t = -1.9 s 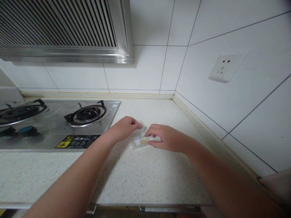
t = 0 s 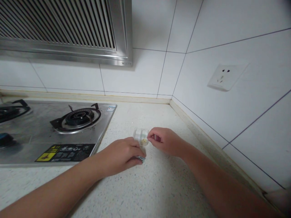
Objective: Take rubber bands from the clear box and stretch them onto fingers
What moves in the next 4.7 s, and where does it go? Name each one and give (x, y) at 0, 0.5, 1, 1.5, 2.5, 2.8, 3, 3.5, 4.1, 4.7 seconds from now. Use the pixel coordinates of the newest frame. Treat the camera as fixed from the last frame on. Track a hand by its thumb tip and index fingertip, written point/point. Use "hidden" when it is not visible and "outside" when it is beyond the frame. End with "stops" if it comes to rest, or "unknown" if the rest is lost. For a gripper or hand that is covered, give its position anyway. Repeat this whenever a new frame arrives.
light blue rubber band: hidden hidden (139, 135) (139, 133) (136, 131) (136, 133) (136, 134) (133, 141) (140, 136) (145, 139)
left hand: (140, 162)/(145, 161) (137, 157)/(141, 160) (139, 135)/(138, 140) (140, 133)/(136, 134) (137, 133)/(138, 130) (137, 135)/(137, 131) (140, 139)/(139, 133) (149, 149)/(150, 147) (141, 139)/(142, 135) (143, 142)/(146, 137)
right hand: (151, 140)/(150, 140) (151, 135)/(148, 135) (162, 123)/(148, 125) (159, 128)/(143, 128) (158, 132)/(140, 129) (157, 133)/(140, 129) (158, 135)/(139, 130) (156, 145)/(131, 136) (160, 138)/(139, 128) (157, 142)/(134, 130)

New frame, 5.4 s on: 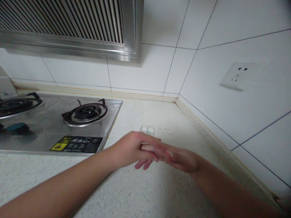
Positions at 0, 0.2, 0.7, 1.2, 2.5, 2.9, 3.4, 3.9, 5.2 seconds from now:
light blue rubber band: (153, 149) (155, 146) hidden hidden (168, 136) (171, 130) (168, 132) (160, 139) (157, 147)
light blue rubber band: hidden hidden hidden hidden hidden (143, 124) (144, 126) (145, 136) (151, 145)
left hand: (160, 159)/(165, 156) (154, 148)/(159, 146) (158, 154)/(160, 153) (152, 135)/(152, 129) (146, 147)/(147, 148) (144, 126)/(143, 125) (144, 125)/(147, 124) (152, 142)/(156, 135) (152, 148)/(154, 146)
right hand: (168, 153)/(135, 137) (171, 145)/(141, 130) (164, 167)/(132, 142) (164, 141)/(144, 132) (153, 151)/(145, 139) (157, 150)/(147, 136) (154, 152)/(143, 136) (152, 169)/(137, 148) (149, 185)/(132, 165)

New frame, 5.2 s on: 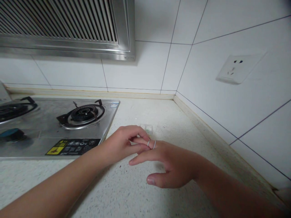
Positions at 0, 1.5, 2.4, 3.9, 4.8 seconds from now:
light blue rubber band: (148, 144) (155, 143) hidden hidden hidden
left hand: (149, 147)/(151, 144) (152, 147)/(156, 130) (141, 140)/(142, 142) (149, 147)/(160, 135) (146, 145)/(148, 135)
right hand: (148, 184)/(130, 165) (148, 176)/(134, 164) (156, 143)/(147, 138) unknown

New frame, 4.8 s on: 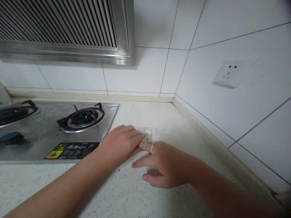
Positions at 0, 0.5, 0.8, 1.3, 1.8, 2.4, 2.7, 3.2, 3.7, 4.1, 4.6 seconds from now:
light blue rubber band: (146, 157) (146, 157) (146, 157) (146, 157) (146, 157) (146, 157) (145, 157) (140, 136) (140, 129) (140, 129) (137, 135)
left hand: (145, 149)/(147, 138) (147, 150)/(148, 149) (148, 153)/(151, 138) (151, 152)/(156, 143) (152, 154)/(157, 144) (141, 145)/(142, 141) (144, 158)/(146, 161) (141, 135)/(140, 139) (141, 129)/(139, 132) (141, 132)/(143, 126) (138, 138)/(144, 127)
right hand: (144, 179)/(134, 169) (143, 185)/(135, 176) (144, 179)/(135, 169) (143, 180)/(136, 168) (144, 181)/(132, 167) (157, 139)/(148, 134) (157, 135)/(150, 131) (158, 142)/(149, 140) (151, 153)/(140, 148) (152, 154)/(140, 148) (149, 159)/(138, 153)

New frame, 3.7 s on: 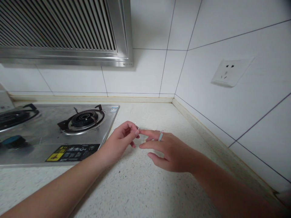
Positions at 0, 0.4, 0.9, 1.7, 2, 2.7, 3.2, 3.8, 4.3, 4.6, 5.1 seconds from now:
light blue rubber band: (139, 130) (139, 130) (137, 136) hidden hidden (139, 141) (139, 144) (140, 148) (143, 149) (146, 149) (146, 149)
left hand: (140, 130)/(138, 133) (140, 133)/(142, 127) (138, 139)/(143, 128) (138, 147)/(150, 127) (139, 147)/(151, 127) (135, 141)/(134, 143) (141, 149)/(136, 152) (139, 143)/(134, 148) (146, 152)/(145, 154) (140, 147)/(139, 148) (146, 149)/(144, 152)
right hand: (151, 154)/(140, 150) (151, 155)/(140, 149) (148, 161)/(137, 154) (147, 167)/(138, 156) (147, 166)/(140, 157) (148, 170)/(140, 163) (145, 182)/(138, 172) (145, 180)/(137, 171) (142, 191)/(137, 183) (144, 183)/(137, 172) (142, 197)/(136, 178)

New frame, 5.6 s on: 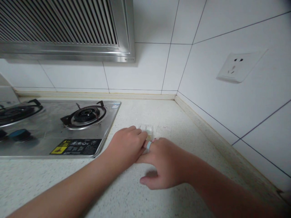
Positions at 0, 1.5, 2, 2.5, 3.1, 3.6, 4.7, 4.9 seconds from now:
small clear plastic box: (147, 133) (147, 134) (148, 137) (149, 137) (149, 142) (144, 144) (144, 144) hidden
pale yellow rubber band: hidden hidden hidden hidden hidden (143, 134) (146, 129) (146, 138)
left hand: (142, 142)/(142, 145) (136, 137)/(143, 139) (143, 140)/(147, 139) (147, 142)/(145, 143) (149, 145)/(145, 146) (144, 130)/(141, 135) (147, 132)/(149, 128) (154, 142)/(158, 141)
right hand: (142, 183)/(141, 167) (159, 131)/(155, 130) (157, 133)/(154, 133) (158, 129)/(151, 125) (174, 109)/(151, 115) (174, 111)/(151, 117) (173, 122)/(146, 121) (172, 130)/(139, 128)

